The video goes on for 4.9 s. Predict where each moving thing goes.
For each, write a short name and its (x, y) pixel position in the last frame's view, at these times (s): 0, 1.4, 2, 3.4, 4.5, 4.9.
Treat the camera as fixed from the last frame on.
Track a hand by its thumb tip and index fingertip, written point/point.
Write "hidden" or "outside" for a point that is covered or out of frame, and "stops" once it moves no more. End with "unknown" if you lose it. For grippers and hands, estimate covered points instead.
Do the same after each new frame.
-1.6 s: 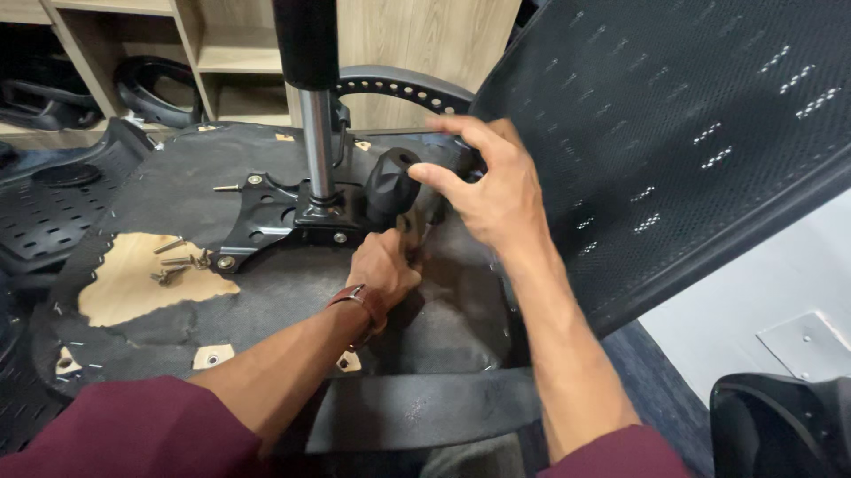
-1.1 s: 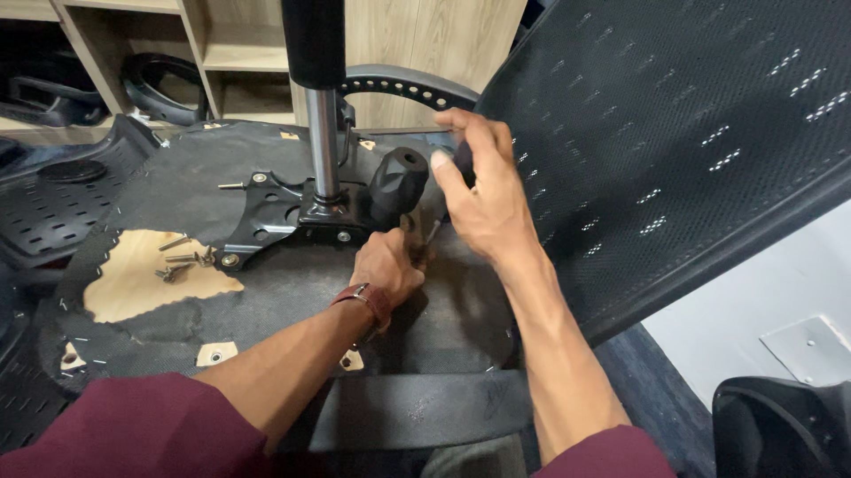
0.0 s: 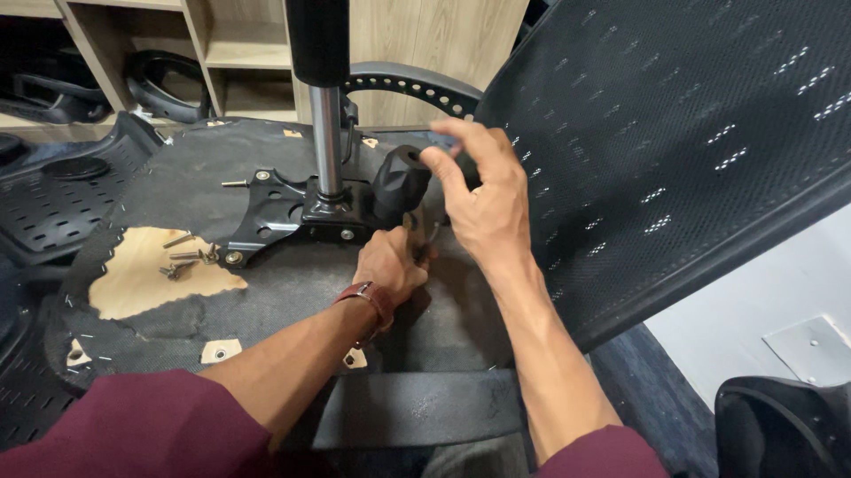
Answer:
black-handled screwdriver: (451, 190) (446, 184) (450, 189) (435, 184) (453, 186) (451, 186)
right hand: (433, 159)/(443, 128) (425, 176)/(436, 127) (438, 151)/(428, 115) (416, 175)/(421, 121) (446, 154)/(460, 100) (432, 168)/(462, 123)

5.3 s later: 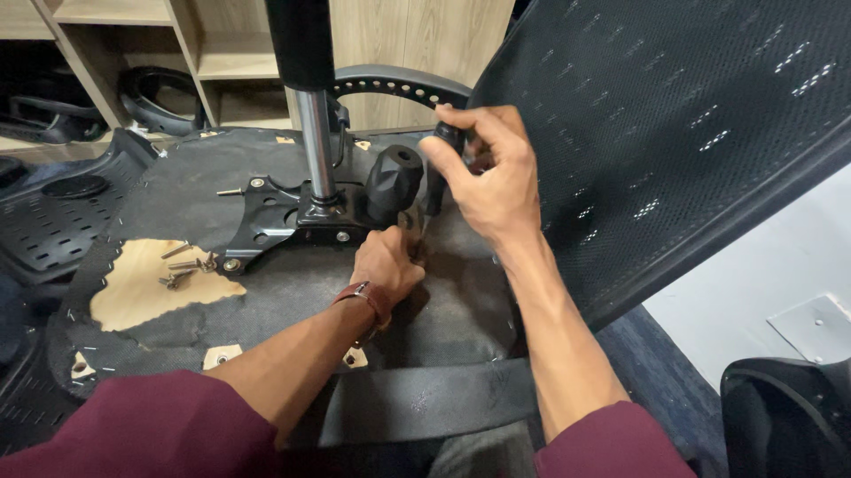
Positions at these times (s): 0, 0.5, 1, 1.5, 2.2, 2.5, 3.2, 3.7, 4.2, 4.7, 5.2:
right hand: (433, 148)/(444, 115) (431, 155)/(431, 108) (416, 161)/(426, 100) (434, 160)/(444, 116) (424, 154)/(421, 102) (425, 149)/(434, 100) (429, 148)/(442, 104) (425, 148)/(415, 93) (418, 157)/(427, 108) (427, 164)/(451, 118) (426, 149)/(445, 108)

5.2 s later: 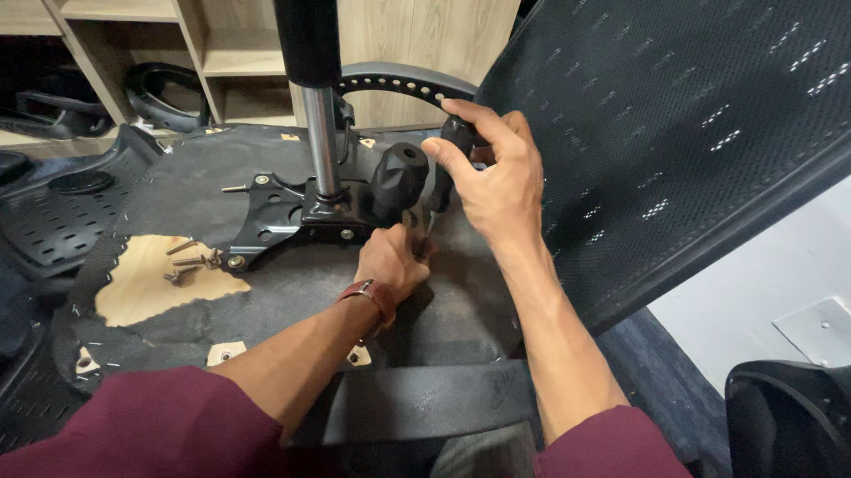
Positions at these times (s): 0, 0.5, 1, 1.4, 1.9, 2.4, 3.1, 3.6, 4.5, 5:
right hand: (432, 149)/(452, 107) (434, 155)/(453, 109) (428, 143)/(441, 105) (425, 149)/(441, 109) (436, 141)/(433, 96) (436, 145)/(424, 94) (432, 147)/(449, 108) (449, 121)/(467, 102) (428, 145)/(437, 107) (444, 148)/(439, 100)

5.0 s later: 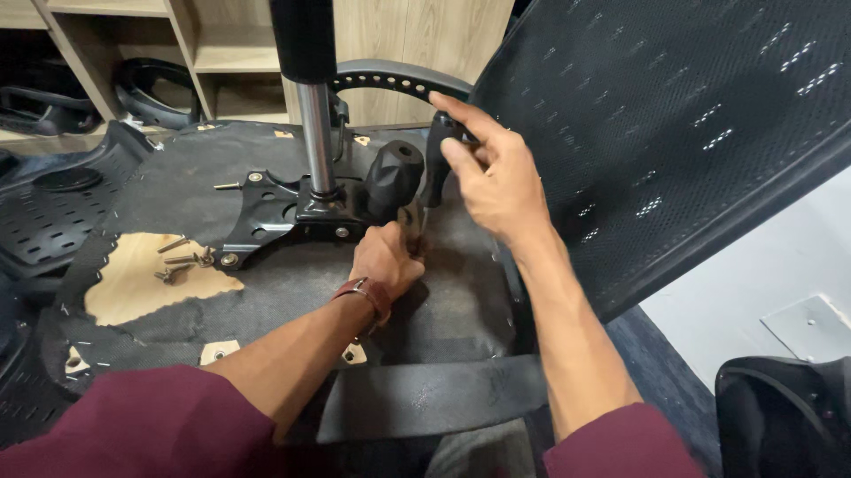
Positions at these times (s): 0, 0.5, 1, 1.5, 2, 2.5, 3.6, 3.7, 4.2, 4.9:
left hand: (420, 259)/(412, 245) (425, 258)/(427, 246) (422, 261)/(424, 248) (428, 254)/(424, 245) (424, 258)/(420, 243) (425, 256)/(428, 243) (426, 256)/(430, 245) stops
right hand: (439, 147)/(434, 99) (423, 136)/(434, 110) (429, 145)/(454, 106) (422, 146)/(438, 99) (434, 137)/(430, 94) (435, 127)/(428, 93) (430, 144)/(449, 108) (442, 110)/(431, 84) (436, 132)/(420, 95) (420, 144)/(440, 104)

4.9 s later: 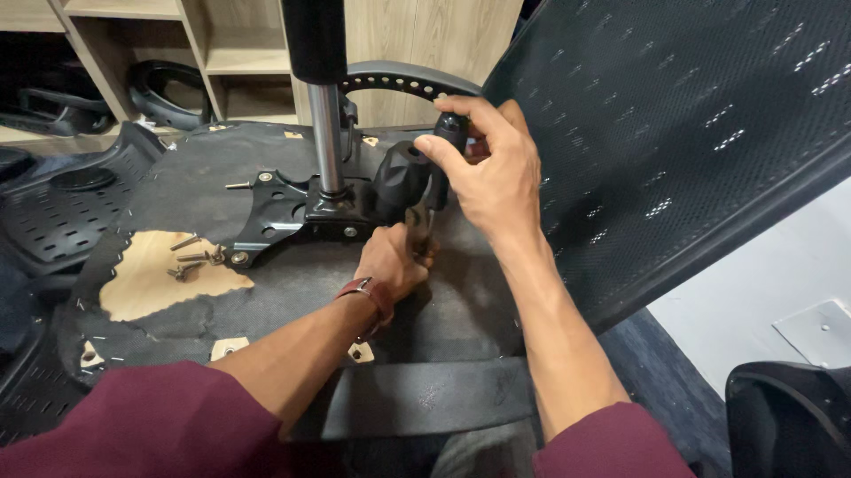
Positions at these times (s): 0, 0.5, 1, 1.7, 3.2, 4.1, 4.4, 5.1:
right hand: (421, 144)/(441, 103) (439, 139)/(466, 120) (432, 141)/(449, 119) (435, 128)/(438, 105) (416, 150)/(442, 118) (436, 144)/(431, 98) (432, 147)/(443, 113) (416, 145)/(402, 100)

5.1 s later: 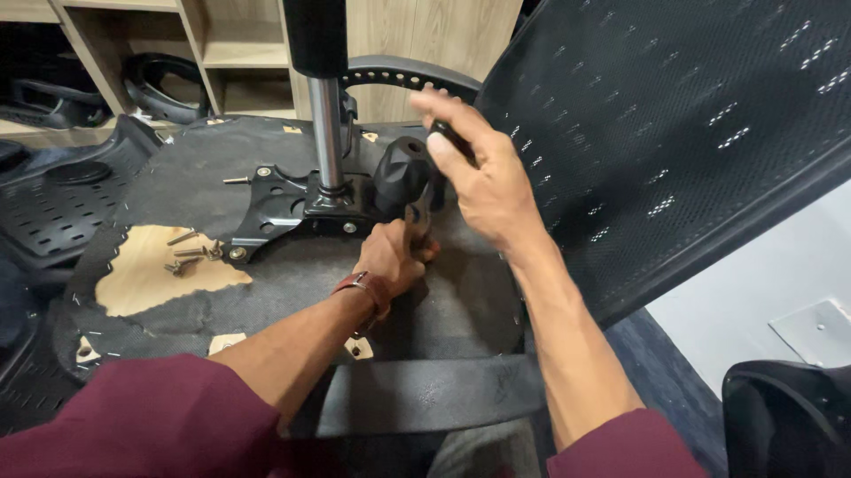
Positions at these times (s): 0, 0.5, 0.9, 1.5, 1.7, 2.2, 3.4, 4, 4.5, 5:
left hand: (423, 257)/(432, 245) (419, 259)/(435, 245) (416, 262)/(432, 245) (420, 263)/(437, 248) (418, 263)/(438, 245) (424, 259)/(437, 246) (422, 260)/(436, 247) (460, 201)/(434, 179) (454, 200)/(464, 172) (452, 198)/(462, 150)
right hand: (423, 143)/(410, 98) (433, 138)/(423, 103) (430, 138)/(429, 100) (418, 131)/(421, 113) (439, 114)/(440, 103) (420, 139)/(442, 108) (421, 165)/(442, 122) (438, 131)/(455, 122) (454, 150)/(447, 123) (459, 167)/(433, 140)

